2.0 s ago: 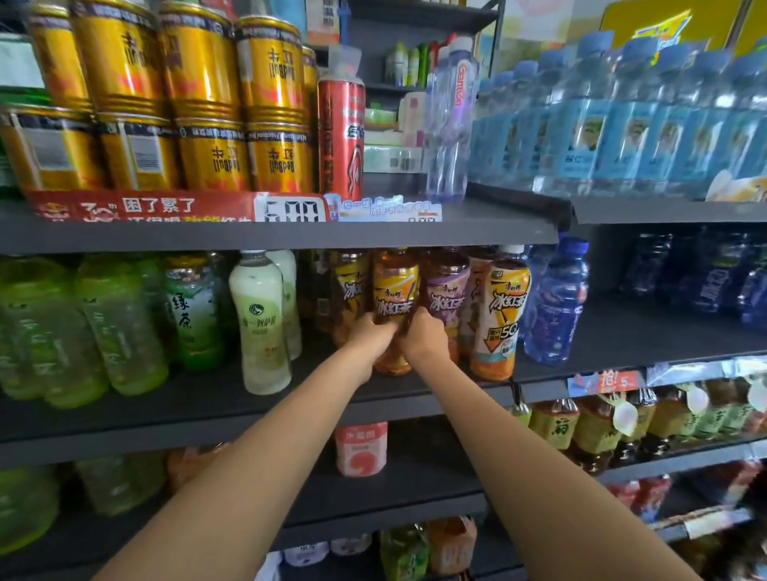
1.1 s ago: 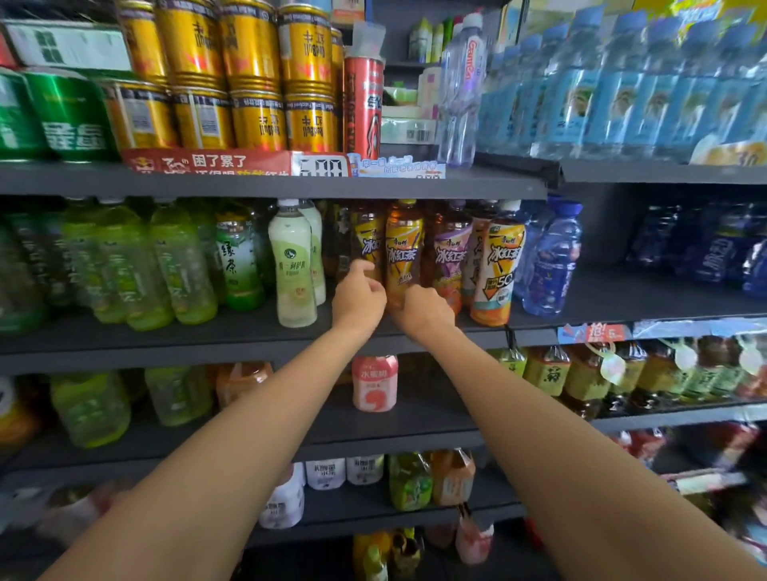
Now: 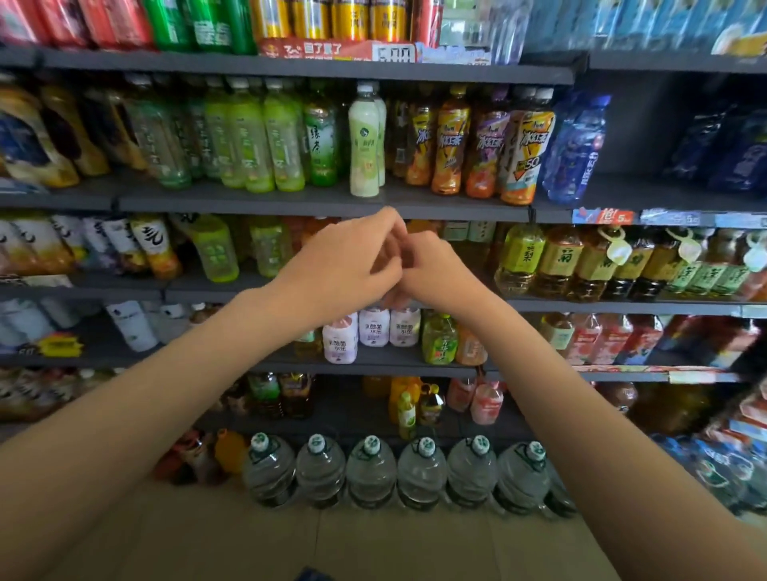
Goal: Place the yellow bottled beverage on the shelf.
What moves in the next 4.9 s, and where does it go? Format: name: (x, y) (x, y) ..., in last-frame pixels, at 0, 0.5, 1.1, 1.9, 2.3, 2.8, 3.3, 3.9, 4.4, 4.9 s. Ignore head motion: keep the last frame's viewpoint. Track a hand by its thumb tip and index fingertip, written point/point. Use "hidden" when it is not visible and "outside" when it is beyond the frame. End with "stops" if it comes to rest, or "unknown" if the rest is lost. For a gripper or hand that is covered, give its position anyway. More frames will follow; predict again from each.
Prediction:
pink-label peach drink bottle: (418, 252) (418, 252) (418, 252) (418, 252) (419, 244) (392, 255) (389, 257) (356, 278) (247, 285) (216, 273)
left hand: (399, 256)/(408, 240) (177, 252)/(190, 252) (159, 242)/(170, 209) (381, 269)/(380, 245) (391, 272)/(392, 254) (393, 262)/(377, 246) (385, 265)/(369, 244) (354, 283)/(346, 264) (245, 295)/(236, 264) (216, 284)/(208, 257)
right hand: (388, 273)/(377, 271) (190, 298)/(195, 297) (175, 274)/(185, 270) (396, 271)/(421, 269) (392, 259)/(439, 249) (389, 269)/(412, 262) (379, 272)/(415, 249) (352, 295)/(365, 272) (246, 309)/(262, 277) (243, 252)/(287, 237)

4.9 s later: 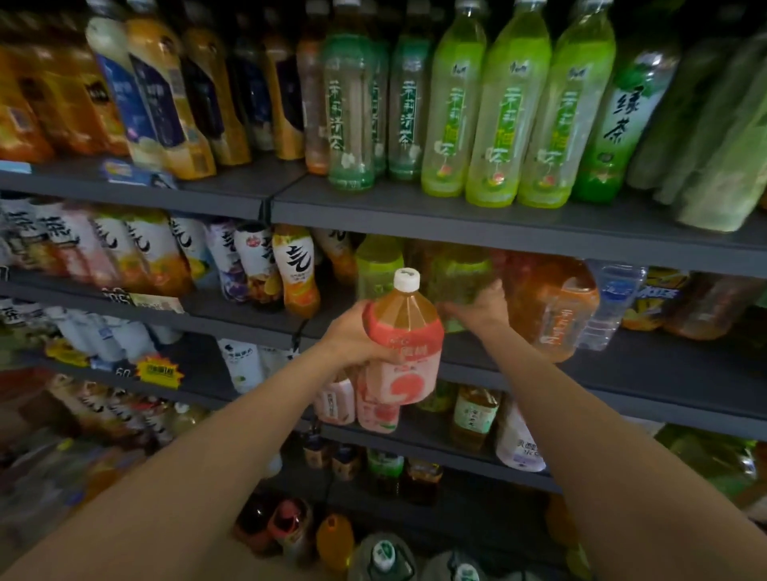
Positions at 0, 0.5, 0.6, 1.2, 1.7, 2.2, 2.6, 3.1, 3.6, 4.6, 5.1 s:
pink-label peach drink bottle: (403, 339) (400, 321) (396, 320) (459, 320) (486, 297) (479, 286) stops
large green jasmine tea bottle: (461, 281) (463, 286) (467, 294) (583, 366) (575, 361) (535, 349) (444, 352) (291, 304) (305, 299) (336, 293) (357, 293)
large green jasmine tea bottle: (379, 266) (379, 266) (379, 266) (379, 266) (379, 266) (379, 266) (379, 266) (378, 281) (422, 294) (394, 272) (377, 254)
left hand: (406, 361)/(386, 307) (398, 337)/(386, 288) (397, 337)/(383, 287) (467, 343)/(445, 294) (493, 309)/(478, 270) (477, 317)/(462, 306) (456, 364)/(435, 326) (300, 316)/(283, 286) (309, 310)/(297, 273) (335, 306)/(333, 264) (347, 325)/(341, 278)
right hand: (434, 301)/(496, 279) (430, 290)/(492, 292) (431, 298)/(498, 301) (542, 363)/(632, 381) (540, 358)/(621, 364) (501, 353)/(574, 347) (412, 366)/(482, 347) (339, 282)/(408, 258) (384, 293)/(441, 290) (380, 278)/(395, 267) (349, 324)/(379, 296)

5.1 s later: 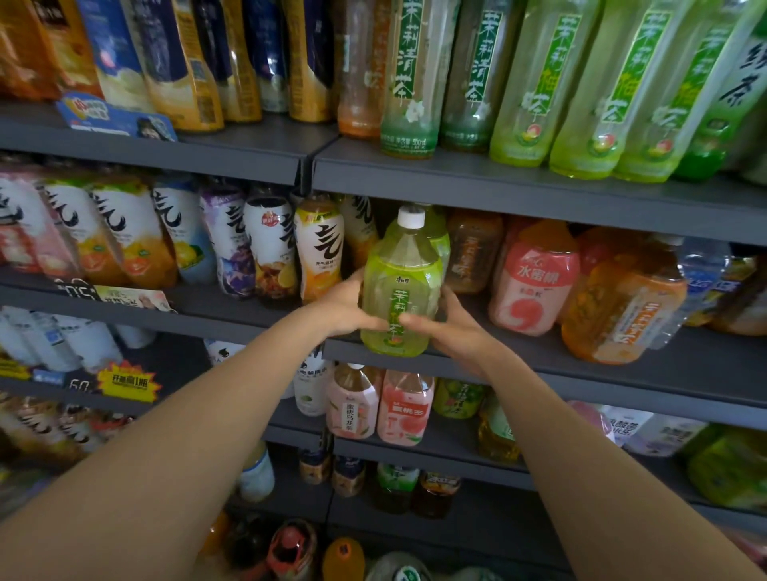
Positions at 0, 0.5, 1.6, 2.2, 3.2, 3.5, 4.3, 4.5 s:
large green jasmine tea bottle: (401, 285) (418, 285) stops
large orange tea bottle: (623, 301) (623, 301) (623, 301) (623, 301) (673, 315) (596, 308) (499, 278) (495, 273)
left hand: (393, 324)/(379, 266) (407, 324)/(388, 269) (396, 303)/(361, 255) (444, 342)/(457, 310) (564, 333)/(577, 286) (508, 331)/(520, 295) (444, 294)/(381, 236) (445, 295)/(382, 236)
right hand: (398, 322)/(422, 288) (400, 334)/(442, 284) (397, 330)/(445, 292) (493, 329)/(541, 313) (606, 310)/(701, 315) (529, 311)/(612, 308) (455, 300)/(522, 272) (450, 290)/(529, 267)

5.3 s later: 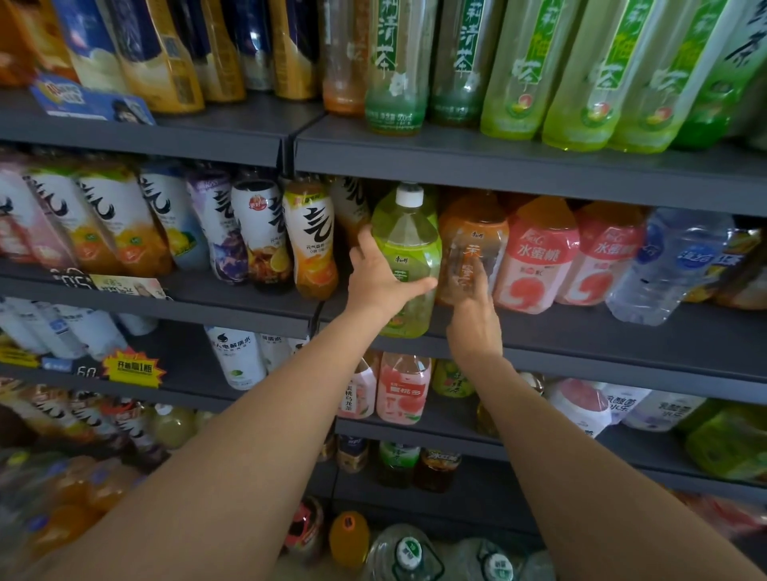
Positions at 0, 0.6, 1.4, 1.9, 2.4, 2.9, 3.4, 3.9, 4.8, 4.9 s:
pink-label peach drink bottle: (536, 254) (537, 253) (543, 257) (610, 275) (544, 264) (541, 257) stops
large green jasmine tea bottle: (406, 264) (428, 277) (473, 267) (471, 270) (474, 268) (475, 269) (388, 264) stops
left hand: (436, 279)/(373, 222) (461, 289)/(395, 230) (506, 277)/(440, 223) (505, 279)/(438, 224) (511, 277)/(442, 226) (509, 277)/(441, 225) (421, 277)/(353, 221) (386, 291)/(351, 248) (302, 312)/(309, 306) (290, 346)/(294, 352)
right hand: (466, 313)/(452, 267) (500, 271)/(569, 270) (510, 264)/(574, 268) (561, 283)/(651, 287) (514, 282)/(573, 275) (500, 296)/(504, 312) (379, 314)/(417, 298) (378, 310)/(413, 298) (363, 306)/(362, 320) (365, 342)/(366, 359)

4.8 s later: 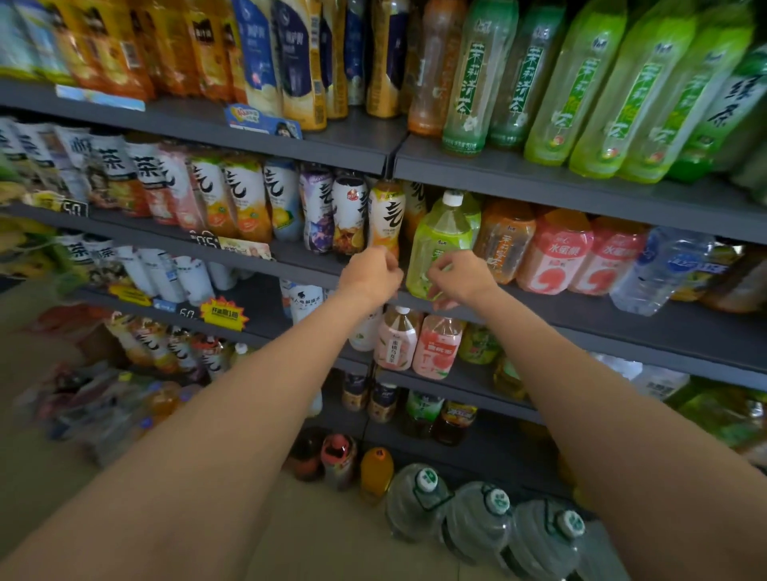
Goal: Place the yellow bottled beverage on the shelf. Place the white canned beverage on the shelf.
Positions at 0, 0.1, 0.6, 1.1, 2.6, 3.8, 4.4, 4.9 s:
left hand: (396, 272)/(398, 269) (390, 291)/(393, 295) (390, 396)/(384, 405) (314, 365)/(314, 372) (196, 336)/(209, 310) (267, 325)/(266, 300) (296, 298)/(271, 277) (273, 297)/(260, 288)
right hand: (434, 273)/(430, 283) (436, 294)/(433, 306) (500, 410)/(498, 413) (416, 397)/(421, 399) (215, 345)/(212, 322) (292, 323)/(316, 320) (294, 320)/(317, 318) (291, 316)/(315, 314)

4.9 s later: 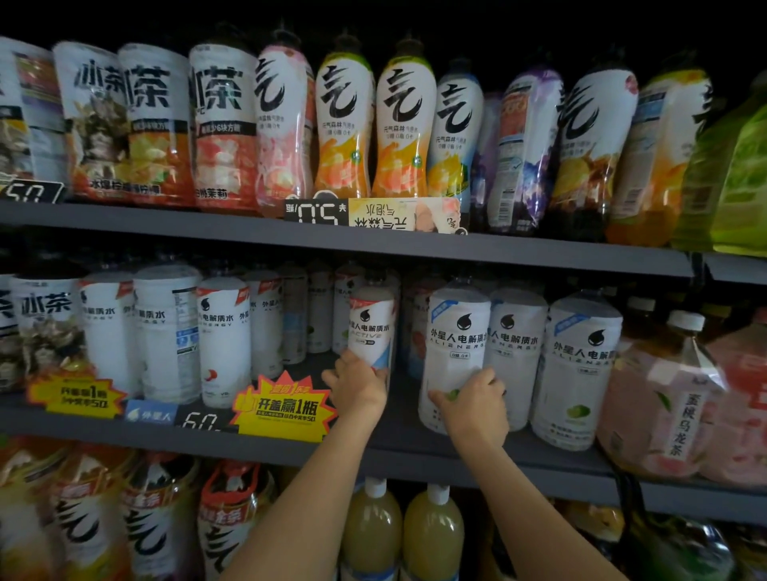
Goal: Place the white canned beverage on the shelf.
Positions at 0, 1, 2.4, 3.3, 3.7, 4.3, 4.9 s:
small white grapefruit electrolyte bottle: (372, 335) (384, 341) (381, 322) stops
left hand: (380, 364)/(348, 354) (394, 363)/(367, 357) (433, 403)/(421, 356) (466, 407)/(427, 365) (457, 403)/(425, 359) (456, 401)/(426, 359) (460, 399)/(443, 361)
right hand: (430, 389)/(475, 380) (436, 394)/(486, 395) (436, 395)/(484, 394) (496, 389)/(513, 395) (482, 393)/(531, 384) (489, 393)/(529, 396) (506, 391)/(541, 403)

